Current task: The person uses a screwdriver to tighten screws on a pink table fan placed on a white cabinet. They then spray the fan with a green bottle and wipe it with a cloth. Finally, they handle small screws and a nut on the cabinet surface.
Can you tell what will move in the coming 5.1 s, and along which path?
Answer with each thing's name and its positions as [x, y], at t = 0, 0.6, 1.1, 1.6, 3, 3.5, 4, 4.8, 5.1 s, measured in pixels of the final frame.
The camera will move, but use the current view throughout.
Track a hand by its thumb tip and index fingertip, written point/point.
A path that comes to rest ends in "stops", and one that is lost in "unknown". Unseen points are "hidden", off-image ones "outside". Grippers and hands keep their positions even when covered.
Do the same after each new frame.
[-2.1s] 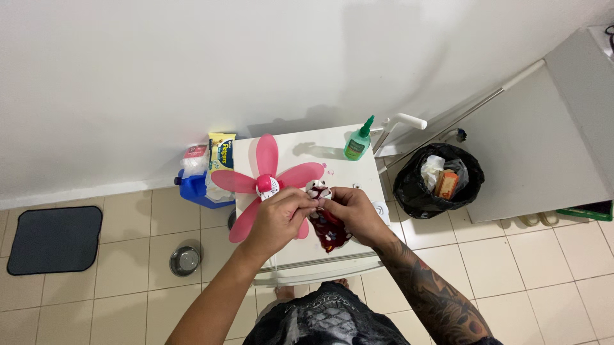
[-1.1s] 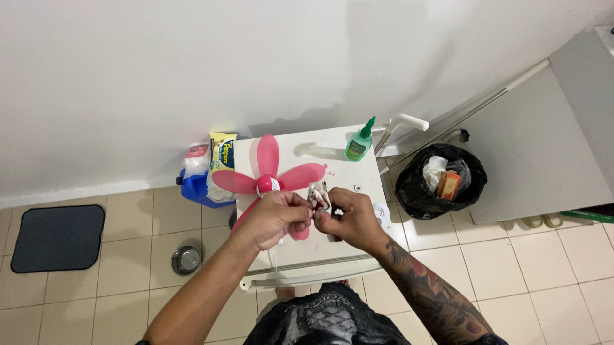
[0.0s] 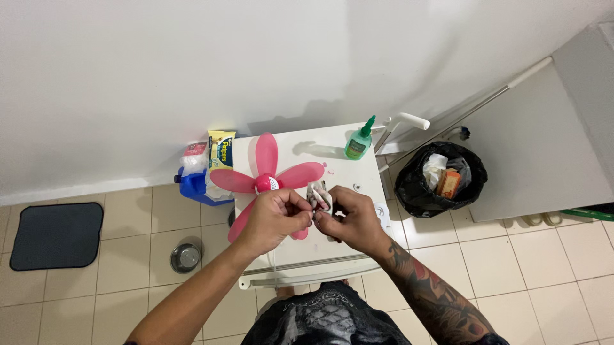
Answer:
red and white patterned cloth: [322, 204] [328, 231] [329, 230] [330, 235] [329, 233] [333, 239] [331, 236] stops
right hand: [320, 217]/[322, 207] [315, 209]/[311, 209] [318, 217]/[317, 211] [320, 214]/[318, 215] [321, 225]/[321, 216] [319, 210]/[315, 214] [315, 213]/[314, 214] [319, 226]/[317, 217] [319, 228]/[316, 220]

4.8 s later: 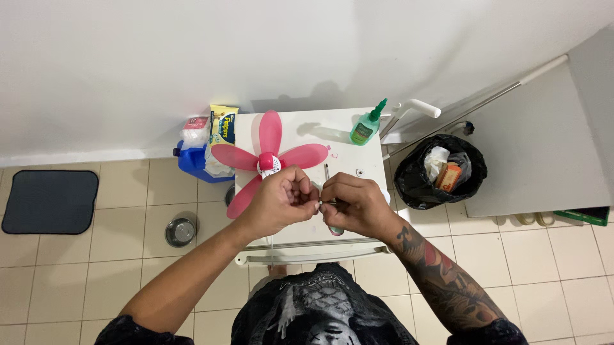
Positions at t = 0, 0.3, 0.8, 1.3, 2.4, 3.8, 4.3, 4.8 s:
red and white patterned cloth: [335, 220] [334, 220] [331, 206] [340, 219] [341, 219] [335, 212] [336, 210] [358, 209]
small metal nut: [319, 203] [320, 206] [314, 187] hidden [323, 187] [323, 197] [323, 190] [358, 178]
left hand: [314, 207]/[304, 193] [315, 208]/[305, 196] [310, 193]/[302, 183] [319, 195]/[331, 178] [321, 193]/[316, 187] [320, 196]/[319, 193] [319, 191]/[318, 189] [356, 181]/[358, 174]
right hand: [326, 209]/[325, 200] [326, 212]/[324, 204] [330, 199]/[325, 187] [322, 187]/[319, 186] [328, 189]/[327, 191] [328, 204]/[331, 200] [335, 187]/[336, 184] [365, 178]/[357, 176]

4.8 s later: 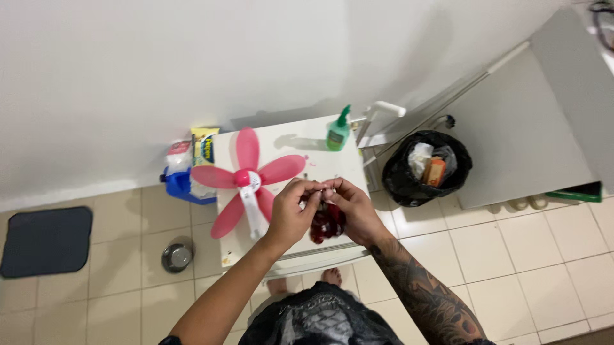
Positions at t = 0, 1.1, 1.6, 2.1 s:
red and white patterned cloth: [327, 220] [357, 222] [311, 220] [302, 205]
small metal nut: [322, 190] [351, 190] [311, 190] hidden
left hand: [319, 194]/[321, 186] [350, 195]/[348, 189] [305, 196]/[304, 189] [279, 181]/[279, 184]
right hand: [331, 189]/[323, 187] [359, 188]/[349, 188] [320, 197]/[316, 185] [325, 178]/[301, 183]

